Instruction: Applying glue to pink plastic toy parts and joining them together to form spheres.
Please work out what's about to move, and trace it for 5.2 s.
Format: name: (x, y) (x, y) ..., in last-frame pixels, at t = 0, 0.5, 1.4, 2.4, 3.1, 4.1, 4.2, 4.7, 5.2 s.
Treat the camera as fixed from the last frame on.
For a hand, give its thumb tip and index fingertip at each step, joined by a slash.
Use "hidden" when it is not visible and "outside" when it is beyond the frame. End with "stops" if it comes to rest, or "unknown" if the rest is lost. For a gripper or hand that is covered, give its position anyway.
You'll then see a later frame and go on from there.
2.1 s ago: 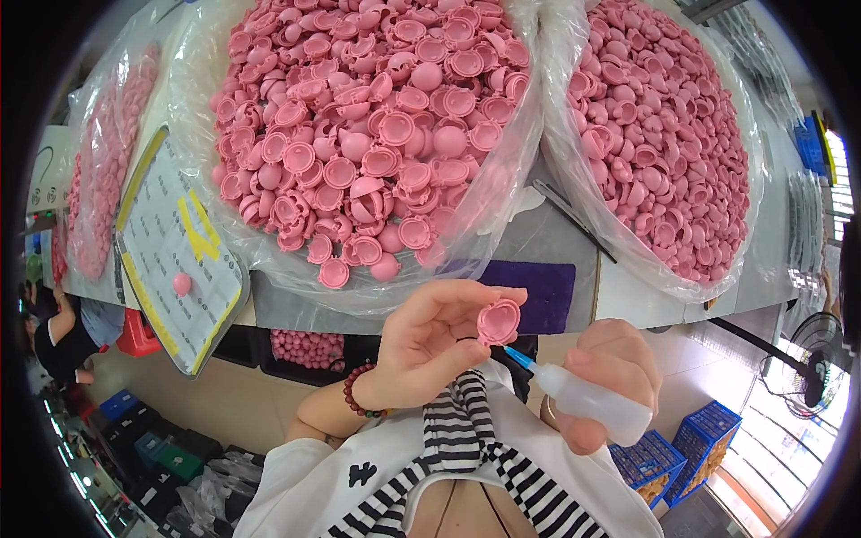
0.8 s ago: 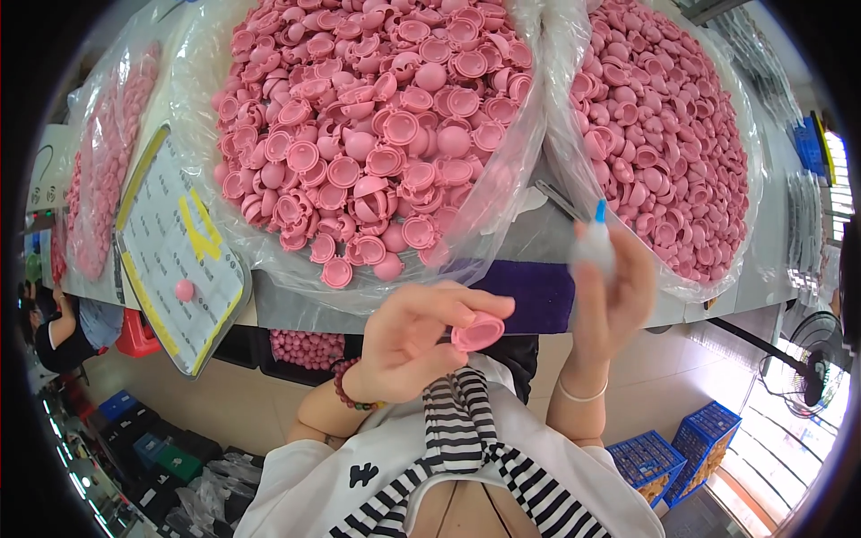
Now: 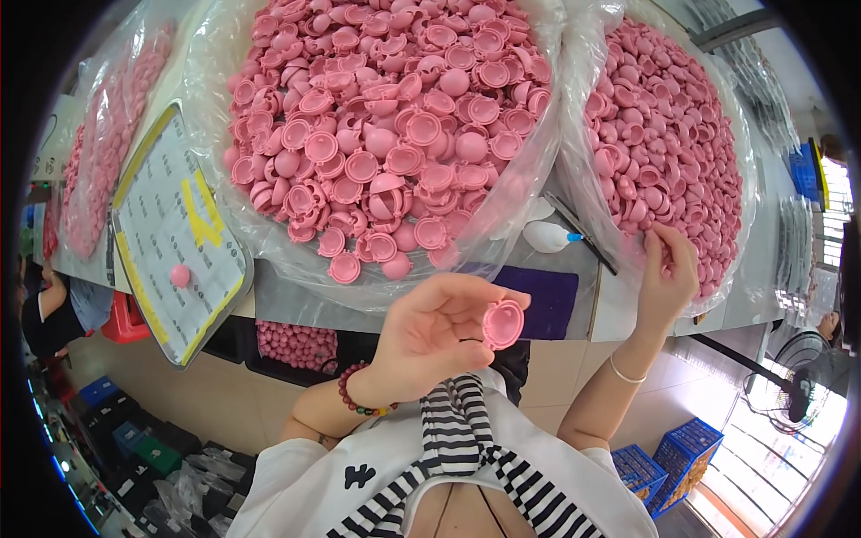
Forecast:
glue bottle with blue nozzle: (549, 237) (549, 237) (549, 237) (544, 238) (616, 298) (581, 318) (589, 325) (603, 396) (599, 384)
pink rimmed half-sphere shell: (502, 324) (499, 315) (513, 323) (476, 342) (195, 238) (194, 268) stops
pink molded dome cap: hidden (533, 297) (524, 325) (473, 344) (195, 241) (194, 269) stops
pink rimmed half-sphere shell: hidden hidden hidden hidden hidden (318, 242) (321, 276) (501, 324) (503, 329)
left hand: (488, 357)/(495, 290) (475, 331)/(500, 281) (506, 347)/(517, 295) (433, 341)/(506, 327) (216, 248)/(198, 229) (326, 248)/(308, 239) (339, 277)/(321, 265) (483, 354)/(500, 292) (486, 358)/(498, 303)
right hand: (651, 239)/(657, 231) (537, 317)/(543, 286) (516, 332)/(535, 310) (539, 256)/(567, 227) (609, 301)/(616, 276) (564, 336)/(578, 290) (584, 348)/(585, 297) (581, 461)/(581, 359) (587, 461)/(572, 351)

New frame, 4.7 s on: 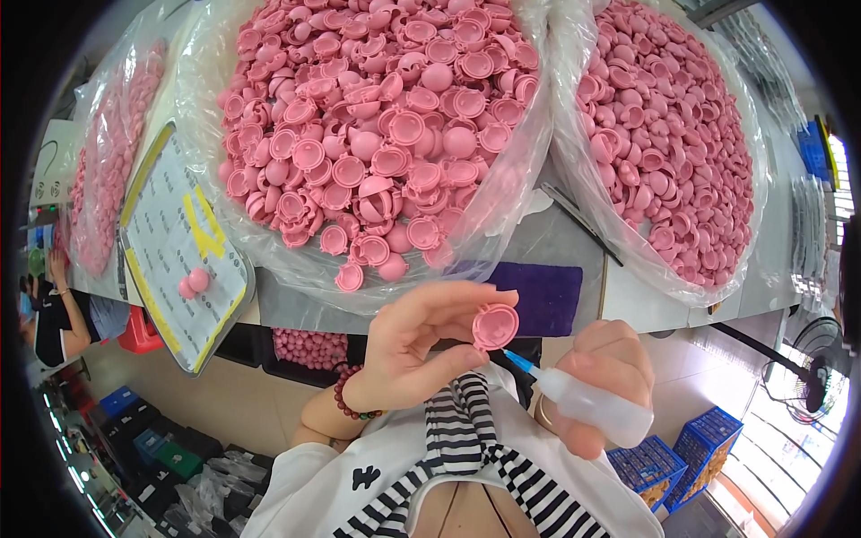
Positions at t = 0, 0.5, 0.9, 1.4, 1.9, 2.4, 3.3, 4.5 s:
glue bottle with blue nozzle: (593, 405) (588, 392) (587, 378) (577, 244) (544, 235) (544, 235) (544, 235) (552, 237)
pink rimmed half-sphere shell: (495, 325) (498, 330) (495, 328) (487, 330) (478, 349) (486, 330) (500, 320) (449, 359)
pink molded dome cap: hidden hidden hidden hidden hidden (672, 233) (554, 320) (438, 350)
left hand: (478, 356)/(491, 292) (481, 360)/(490, 304) (483, 357)/(490, 301) (470, 351)/(478, 312) (437, 359)/(489, 308) (475, 363)/(485, 293) (490, 352)/(492, 288) (434, 400)/(458, 327)
right hand: (574, 470)/(576, 362) (580, 470)/(567, 354) (567, 429)/(569, 334) (571, 266)/(599, 234) (648, 233)/(659, 216) (669, 243)/(679, 224) (533, 335)/(552, 302) (542, 250)/(565, 225)

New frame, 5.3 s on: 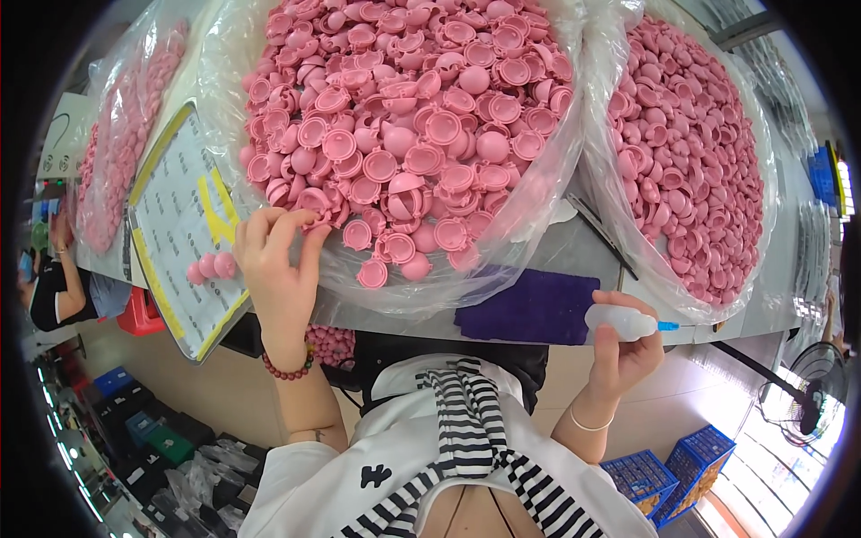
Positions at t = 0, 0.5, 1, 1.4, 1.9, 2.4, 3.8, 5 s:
glue bottle with blue nozzle: (623, 321) (575, 353) (616, 328) (622, 391) (608, 378) (607, 369) (572, 246) (572, 246)
pink rimmed half-sphere shell: (312, 208) (461, 314) (509, 333) (519, 327) (517, 329) (509, 322) (506, 338) (513, 320)
left hand: (324, 231)/(311, 220) (444, 319)/(444, 303) (495, 364)/(512, 298) (494, 359)/(512, 294) (493, 362)/(508, 299) (495, 349)/(501, 304) (490, 351)/(521, 298) (499, 353)/(509, 293)
right hand: (601, 323)/(619, 301) (545, 374)/(542, 330) (606, 362)/(593, 305) (597, 440)/(595, 354) (594, 418)/(584, 340) (582, 404)/(583, 329) (681, 266)/(688, 255) (568, 325)/(573, 290)

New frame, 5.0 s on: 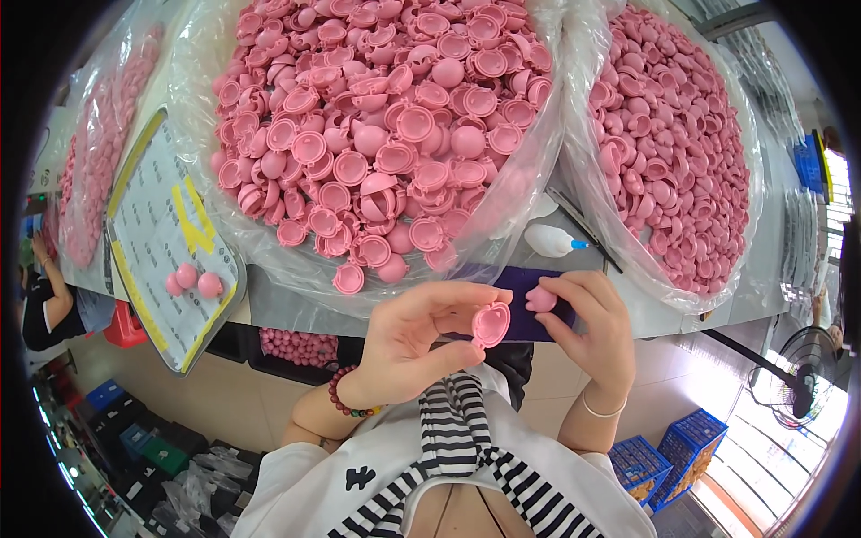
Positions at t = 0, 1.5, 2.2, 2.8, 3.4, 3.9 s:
glue bottle with blue nozzle: (552, 241) (552, 241) (578, 261) (623, 308) (598, 355) (594, 357)
pink rimmed half-sphere shell: (491, 324) (495, 360) (456, 355) (175, 261) (174, 238) (174, 238)
pink molded dome cap: (541, 299) (494, 355) (455, 358) (175, 263) (174, 240) (174, 240)
pink rimmed half-sphere shell: (292, 233) (292, 233) (292, 233) (292, 233) (308, 321) (492, 360)
left hand: (480, 355)/(487, 292) (500, 383)/(511, 330) (430, 364)/(487, 334) (193, 258)/(173, 246) (299, 326)/(316, 306) (480, 379)/(491, 342)
right hand: (551, 320)/(555, 285) (494, 367)/(514, 363) (555, 261)/(573, 246) (614, 308)/(622, 285) (603, 382)/(581, 318) (603, 395)/(595, 305)

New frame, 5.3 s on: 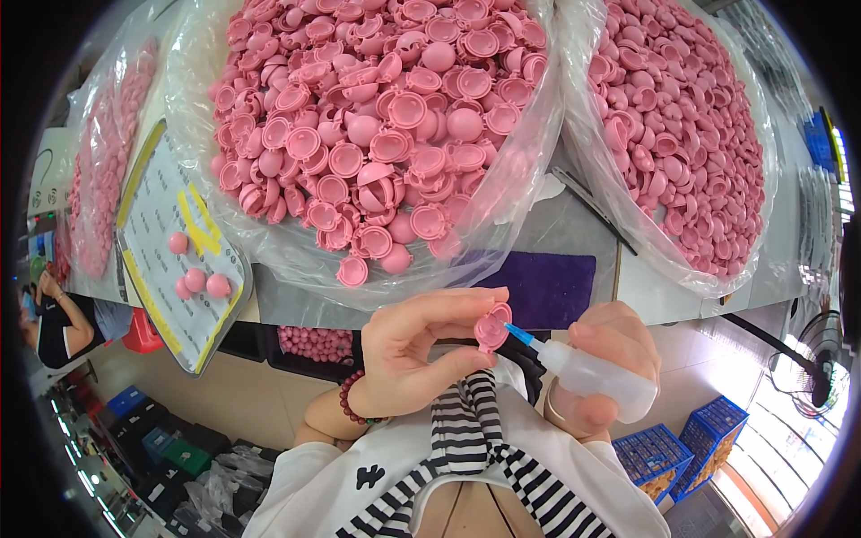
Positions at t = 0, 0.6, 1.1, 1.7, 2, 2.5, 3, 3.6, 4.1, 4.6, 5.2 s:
glue bottle with blue nozzle: (596, 379) (567, 219) (553, 222) (553, 222) (553, 222) (553, 222) (553, 222) (553, 222) (553, 222) (598, 275) (605, 276)
pink rimmed half-sphere shell: (492, 328) (474, 348) (469, 344) (481, 319) (489, 335) (490, 311) (505, 318) (497, 321) (482, 337) (450, 341) (195, 255)
pink molded dome cap: hidden hidden hidden (681, 225) (629, 276) (554, 294) (518, 317) (500, 313) (474, 333) (449, 344) (195, 256)
left hand: (488, 358)/(490, 300) (451, 378)/(464, 323) (438, 360)/(477, 304) (445, 326)/(489, 280) (465, 352)/(495, 290) (474, 347)/(485, 279) (498, 340)/(505, 288) (507, 359)/(508, 290) (493, 384)/(492, 316) (435, 379)/(485, 317) (211, 251)/(188, 236)
right hand: (583, 431)/(576, 328) (567, 236)/(587, 210) (664, 226)/(671, 217) (672, 218)/(679, 218) (638, 277)/(635, 266) (558, 318)/(566, 280) (511, 336)/(530, 290) (506, 334)/(526, 325) (555, 252)/(595, 205) (584, 282)/(598, 256) (591, 281)/(603, 254)

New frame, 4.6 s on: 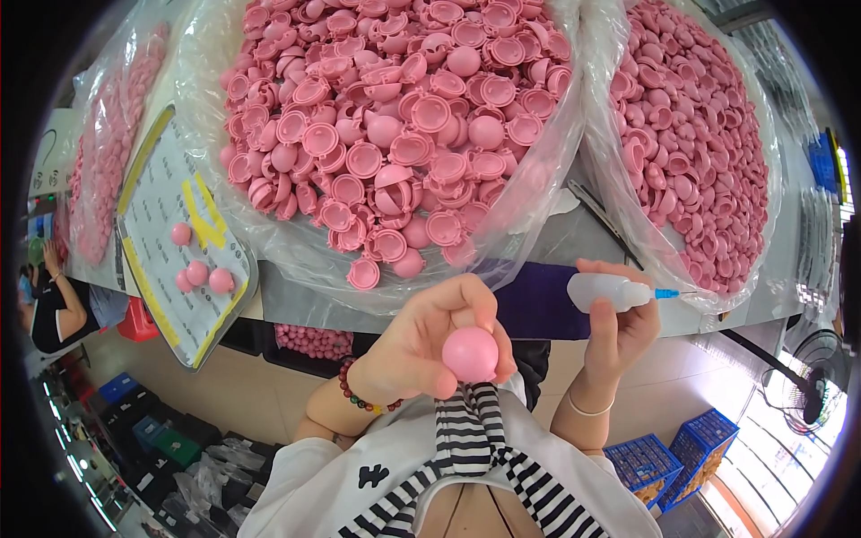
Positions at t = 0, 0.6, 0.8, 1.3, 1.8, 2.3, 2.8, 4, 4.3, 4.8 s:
glue bottle with blue nozzle: (609, 292) (615, 292) (599, 294) (578, 339) (652, 357) (600, 417) (613, 411) (565, 240) stops
pink rimmed half-sphere shell: (470, 354) (200, 248) (213, 236) stops
pink molded dome cap: (468, 356) (200, 250) (213, 233) stops
pink rimmed half-sphere shell: (335, 214) (335, 214) (335, 214) (448, 353) (502, 329) (517, 344) (514, 344) (474, 367) (505, 354) (506, 349)
left hand: (452, 390)/(499, 328) (216, 245)/(193, 229) (332, 233)/(315, 206) (460, 376)/(466, 341) (497, 355)/(527, 292) (494, 375)/(518, 315) (491, 378)/(514, 315) (433, 389)/(468, 333) (488, 396)/(502, 313) (483, 367)/(513, 305)
right hand: (593, 296)/(607, 272) (598, 295)/(612, 268) (585, 298)/(601, 269) (572, 362)/(573, 286) (637, 404)/(660, 328) (574, 483)/(583, 376) (595, 481)/(599, 366) (660, 235)/(678, 218) (663, 224)/(677, 215) (660, 216)/(676, 197)

